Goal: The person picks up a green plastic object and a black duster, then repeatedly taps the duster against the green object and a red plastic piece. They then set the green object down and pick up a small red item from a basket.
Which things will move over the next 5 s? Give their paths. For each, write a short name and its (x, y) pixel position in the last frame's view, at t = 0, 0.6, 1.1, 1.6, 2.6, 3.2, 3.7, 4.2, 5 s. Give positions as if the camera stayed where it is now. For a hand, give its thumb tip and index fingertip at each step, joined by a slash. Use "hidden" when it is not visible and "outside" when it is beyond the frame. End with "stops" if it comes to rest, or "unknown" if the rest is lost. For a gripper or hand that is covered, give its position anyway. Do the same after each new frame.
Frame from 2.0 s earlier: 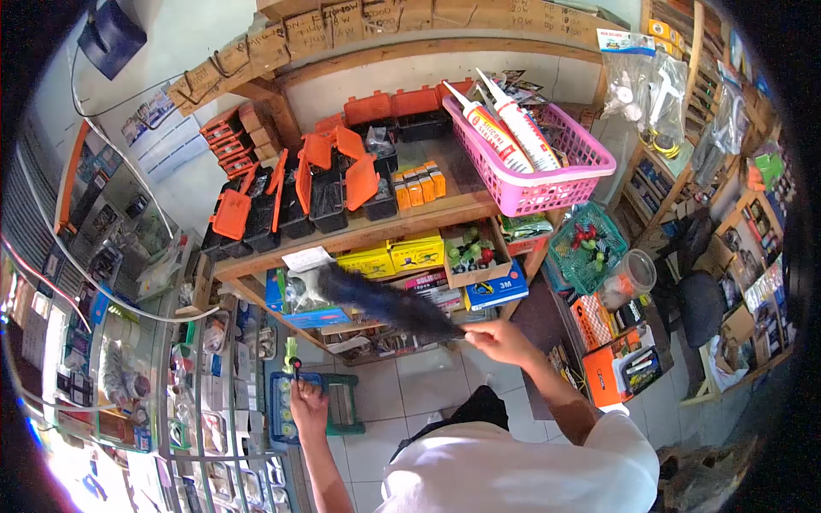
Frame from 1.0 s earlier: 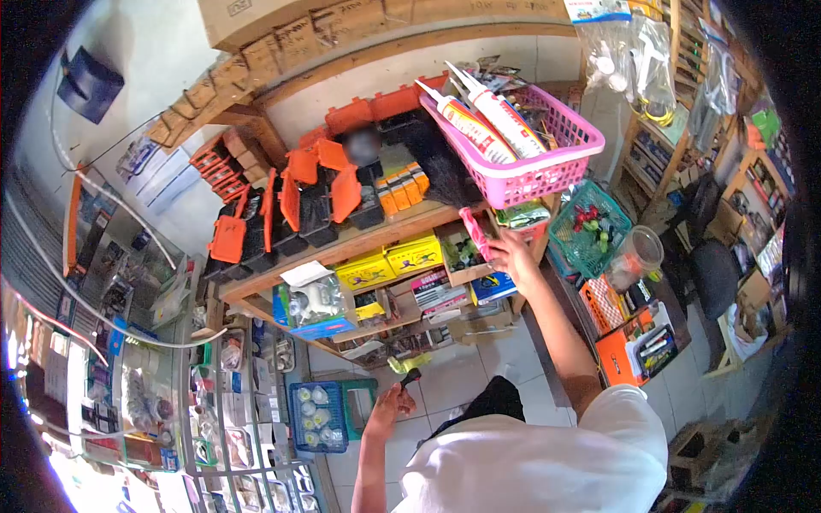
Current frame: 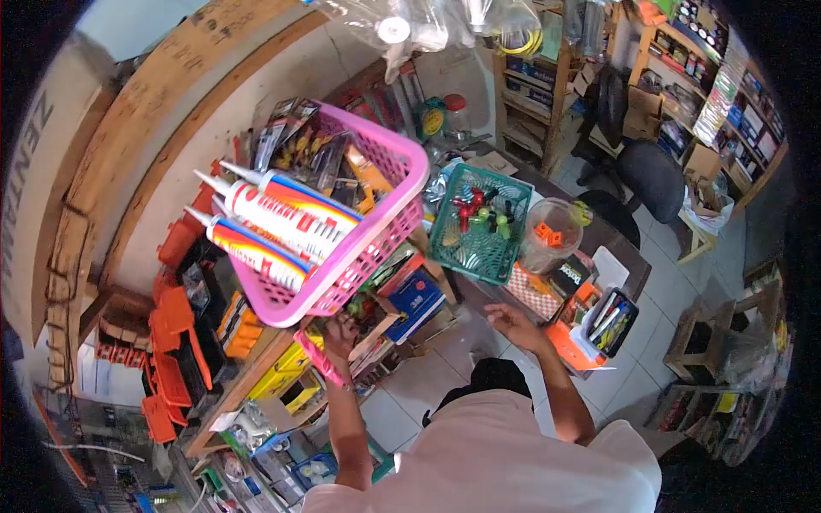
black feather duster with pink handle: (318, 355) (318, 355) (318, 355) (318, 355) (318, 355) (253, 326) (268, 357) (282, 413) (318, 444)
green plastic tap with black handle: (503, 227) (499, 220) (493, 233) (419, 387) (362, 476) (267, 488) (260, 493) (294, 461) (268, 435)
left hand: (326, 315)/(336, 312) (332, 318)/(338, 312) (366, 341)/(376, 341) (394, 371)/(402, 366) (361, 476)/(374, 479) (287, 485)/(289, 487) (275, 488)/(287, 496) (291, 463)/(317, 468) (290, 455)/(297, 446)
right hand: (490, 322)/(486, 311) (493, 223)/(483, 229) (496, 245)/(491, 246) (440, 371)/(446, 375) (355, 453)/(369, 449) (288, 360)/(298, 349) (328, 419)/(327, 421) (370, 450)/(375, 450) (371, 450)/(387, 438)

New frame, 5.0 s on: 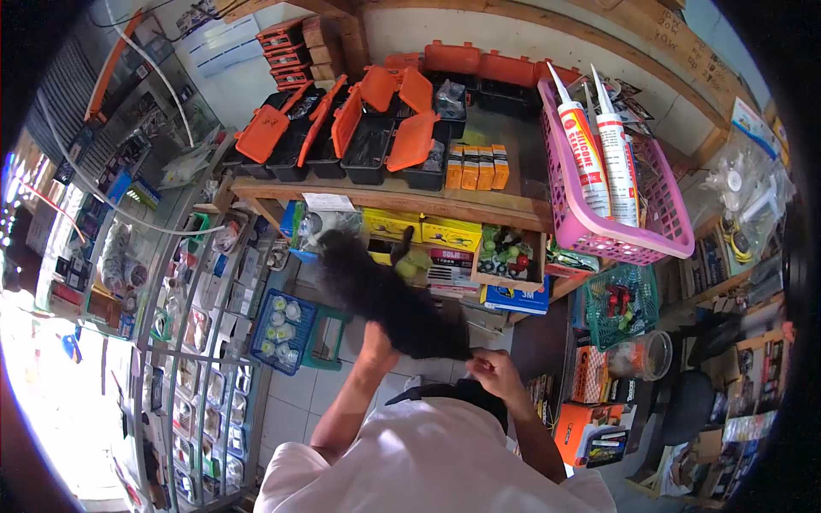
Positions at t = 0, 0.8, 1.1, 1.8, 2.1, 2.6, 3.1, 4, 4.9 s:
black feather duster with pink handle: (404, 312) (353, 308) (329, 317) (353, 325) (373, 307) (354, 313) (354, 314) (355, 345) (495, 156)
green plastic tap with black handle: (410, 263) (362, 270) (348, 276) (314, 292) (300, 298) (306, 311) (312, 324) (321, 302) (351, 325)
left hand: (385, 297)/(402, 296) (321, 317)/(320, 304) (283, 313)/(282, 299) (279, 319)/(280, 307) (293, 308)/(294, 307) (324, 325)/(332, 325) (301, 324)/(314, 334) (321, 339)/(325, 340) (334, 345)/(344, 349)
right hand: (466, 363)/(481, 366) (407, 378)/(416, 387) (390, 381)/(400, 393) (408, 385)/(417, 400) (423, 382)/(427, 395) (413, 374)/(423, 387) (405, 375)/(416, 384) (422, 380)/(431, 388) (502, 238)/(492, 251)

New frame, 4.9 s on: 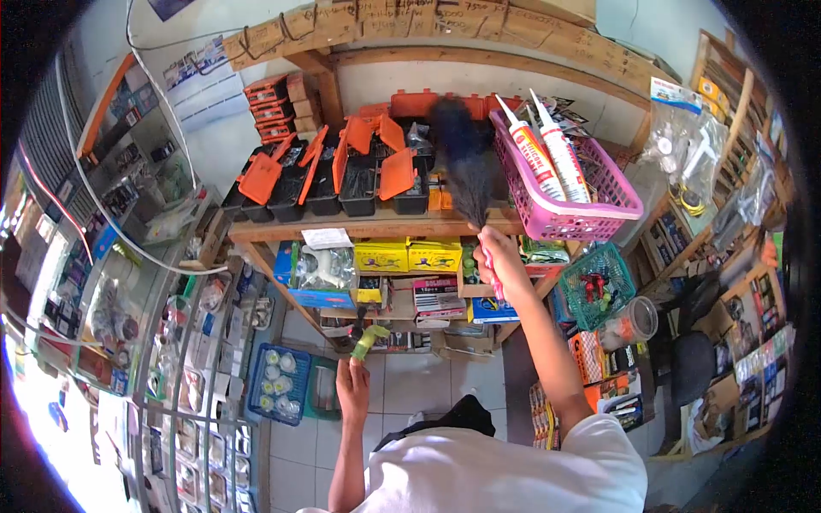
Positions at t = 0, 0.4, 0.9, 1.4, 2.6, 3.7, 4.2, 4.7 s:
black feather duster with pink handle: (467, 173) (435, 167) (449, 170) stops
green plastic tap with black handle: (367, 339) (374, 356) (404, 351) (473, 337) hidden hidden hidden hidden
red plastic tap with black handle: hidden hidden hidden hidden (596, 283) (473, 385) (441, 383) (402, 356)
left hand: (353, 360)/(363, 364) (359, 371)/(364, 381) (387, 365)/(390, 376) (450, 337)/(452, 353) (480, 291)/(489, 294) (440, 375)/(439, 392) (412, 390)/(414, 406) (381, 374)/(392, 384)
right hand: (486, 230)/(481, 244) (457, 189)/(450, 201) (476, 206)/(463, 215) (500, 346)/(485, 352) (588, 291)/(594, 299) (488, 389)/(491, 379) (459, 381)/(455, 371) (485, 218)/(463, 233)

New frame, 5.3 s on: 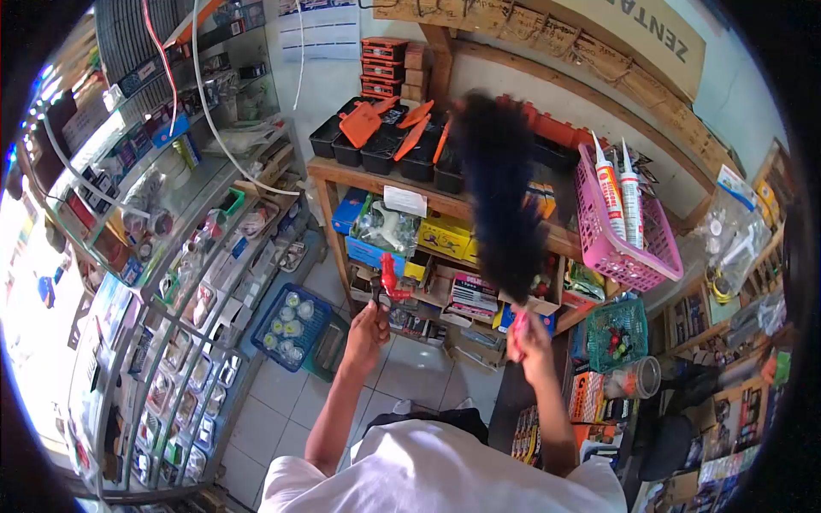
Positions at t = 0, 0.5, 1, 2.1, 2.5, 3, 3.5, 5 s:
black feather duster with pink handle: (504, 212) (382, 289) (376, 292) (365, 324) (374, 309) (385, 296) (382, 296) (405, 277)
red plastic tap with black handle: (390, 280) (415, 273) (427, 298) hidden hidden (327, 265) hidden hidden
left hand: (372, 302)/(387, 311) (393, 312)/(408, 302) (397, 337)/(408, 331) (330, 323)/(330, 319) (335, 321)/(333, 309) (298, 269)/(304, 260) (310, 258)/(315, 251) (376, 278)/(381, 289)
right hand: (520, 333)/(515, 310) (459, 366)/(456, 349) (450, 361)/(447, 346) (442, 369)/(437, 358) (455, 356)/(449, 344) (468, 356)/(459, 346) (476, 359)/(466, 351) (492, 353)/(482, 338)

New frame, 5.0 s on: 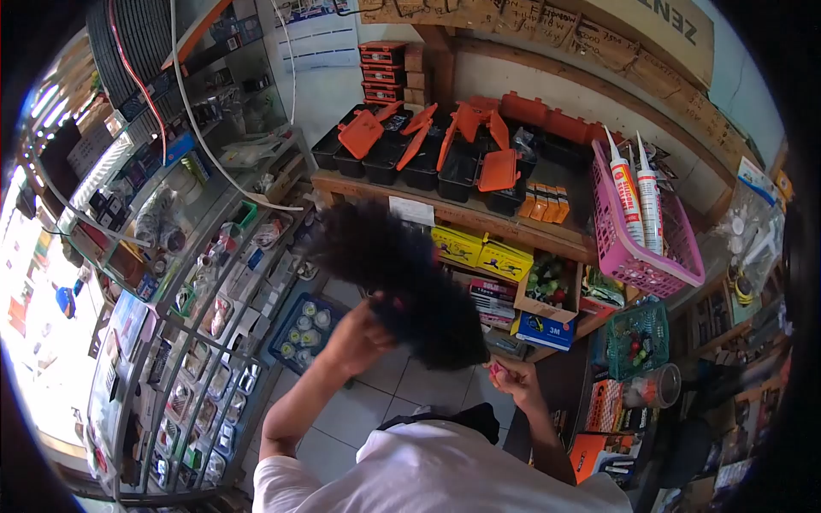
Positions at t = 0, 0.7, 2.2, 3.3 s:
black feather duster with pink handle: (410, 292) (473, 242) (415, 296) (404, 272)
red plastic tap with black handle: hidden (413, 298) hidden (454, 323)
left hand: (374, 298)/(378, 311) (379, 304)/(381, 322) (356, 290)/(371, 297) (422, 343)/(427, 358)
right hand: (498, 372)/(489, 356) (513, 352)/(494, 343) (498, 374)/(483, 378) (459, 360)/(447, 381)

